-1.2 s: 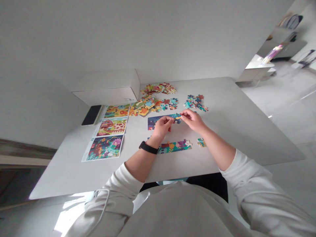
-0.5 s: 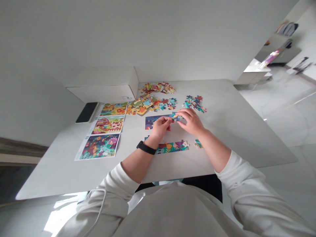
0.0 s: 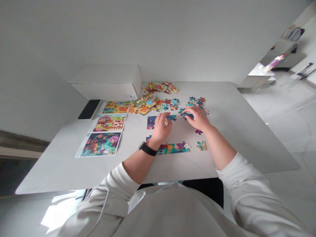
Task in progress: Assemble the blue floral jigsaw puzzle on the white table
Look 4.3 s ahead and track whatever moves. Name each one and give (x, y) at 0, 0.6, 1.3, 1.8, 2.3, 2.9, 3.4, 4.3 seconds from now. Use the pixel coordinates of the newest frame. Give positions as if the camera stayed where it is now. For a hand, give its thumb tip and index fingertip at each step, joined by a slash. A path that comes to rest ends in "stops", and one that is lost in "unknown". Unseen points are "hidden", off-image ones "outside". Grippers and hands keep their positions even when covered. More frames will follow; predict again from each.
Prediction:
teal and navy puzzle piece: (172, 118) (176, 117) (178, 117) (178, 117) (179, 117) (180, 117) (180, 117) (187, 116)
left hand: (169, 121)/(171, 115) (173, 128)/(175, 121) (175, 128)/(176, 122) (173, 128)/(175, 123) (173, 128)/(175, 123) (178, 130)/(179, 122) (180, 130)/(179, 121) (178, 129)/(175, 120)
right hand: (187, 115)/(183, 112) (183, 120)/(179, 118) (184, 120)/(180, 118) (182, 120)/(179, 118) (184, 119)/(180, 117) (183, 121)/(180, 116) (184, 119)/(179, 117) (184, 120)/(180, 118)

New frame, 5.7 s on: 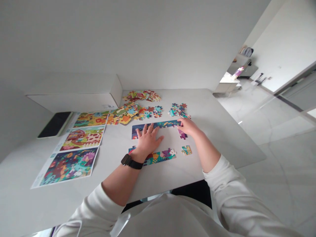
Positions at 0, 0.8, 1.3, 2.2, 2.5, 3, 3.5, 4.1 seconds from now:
left hand: (162, 136)/(159, 127) (156, 131)/(155, 123) (151, 124)/(151, 121) (158, 121)/(157, 116) (167, 115)/(168, 109) (170, 114)/(173, 110) (167, 111)/(169, 106) (160, 109)/(161, 105)
right hand: (177, 127)/(176, 122) (188, 116)/(185, 113) (188, 118)/(189, 117) (178, 114)/(179, 109) (182, 112)/(180, 110) (180, 112)/(179, 111) (174, 115)/(177, 111) (178, 116)/(179, 111)

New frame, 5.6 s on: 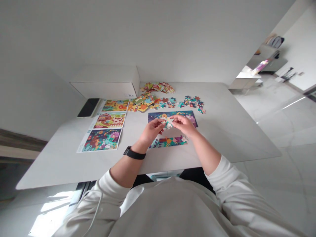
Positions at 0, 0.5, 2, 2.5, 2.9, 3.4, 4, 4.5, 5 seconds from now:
teal and white puzzle piece: (168, 123) (169, 123) (193, 139) stops
left hand: (168, 123)/(165, 123) (168, 124)/(164, 124) (179, 144)/(183, 140) (181, 145)/(187, 142) (184, 150)/(189, 144) (185, 151)/(190, 143) (185, 151)/(189, 144) (175, 143)/(179, 139) (177, 144)/(183, 142)
right hand: (170, 123)/(169, 119) (169, 125)/(172, 124) (192, 141)/(190, 140) (193, 143)/(190, 139) (199, 141)/(194, 137) (200, 142)/(195, 138) stops

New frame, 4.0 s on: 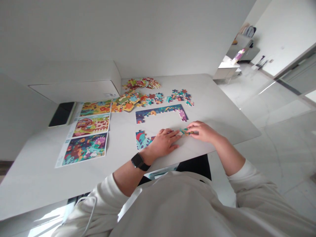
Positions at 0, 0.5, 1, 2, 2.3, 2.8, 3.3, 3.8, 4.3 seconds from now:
red and navy puzzle piece: hidden hidden hidden (184, 97) (182, 97) (177, 96) (154, 112) (151, 117) (151, 118)
left hand: (178, 146)/(181, 137) (167, 139)/(171, 135) (170, 140)/(175, 137) (160, 122)/(157, 134) (155, 118)/(157, 127) (148, 114)/(150, 115) (151, 117)/(147, 115) (152, 118)/(148, 120) (149, 116)/(146, 121)
right hand: (191, 134)/(186, 134) (191, 134)/(187, 133) (192, 133)/(188, 133) (185, 100)/(183, 100) (181, 101)/(180, 98) (177, 97)/(180, 96) (155, 115)/(160, 115) (154, 119)/(158, 118) (154, 121)/(154, 118)

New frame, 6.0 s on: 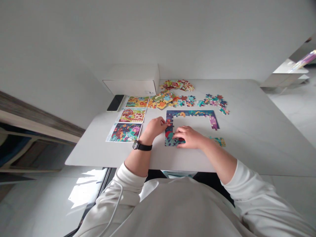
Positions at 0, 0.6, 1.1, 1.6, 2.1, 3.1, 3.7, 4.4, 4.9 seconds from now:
left hand: (168, 125)/(165, 125) (168, 125)/(169, 122) (168, 126)/(171, 122) (171, 127)/(171, 120) (171, 120)/(172, 119) (172, 120)/(172, 117) (172, 120)/(172, 118) (191, 105)/(190, 100) (185, 106)/(186, 98)
right hand: (177, 146)/(172, 140) (177, 145)/(173, 141) (177, 145)/(173, 140) (176, 144)/(172, 139) (199, 117)/(194, 115) (216, 107)/(214, 107) (215, 107)/(214, 105) (210, 106)/(212, 102) (212, 105)/(213, 102)

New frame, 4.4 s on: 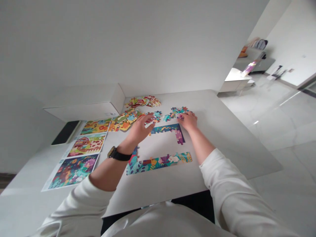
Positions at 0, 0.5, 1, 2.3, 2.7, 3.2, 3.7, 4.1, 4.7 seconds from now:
left hand: (153, 124)/(154, 118) (154, 123)/(154, 115) (148, 122)/(152, 116) (157, 119)/(154, 117) (149, 116)/(150, 115) (170, 119)/(168, 115) (173, 117)/(170, 115) (175, 116)/(173, 111) (176, 115)/(175, 111)

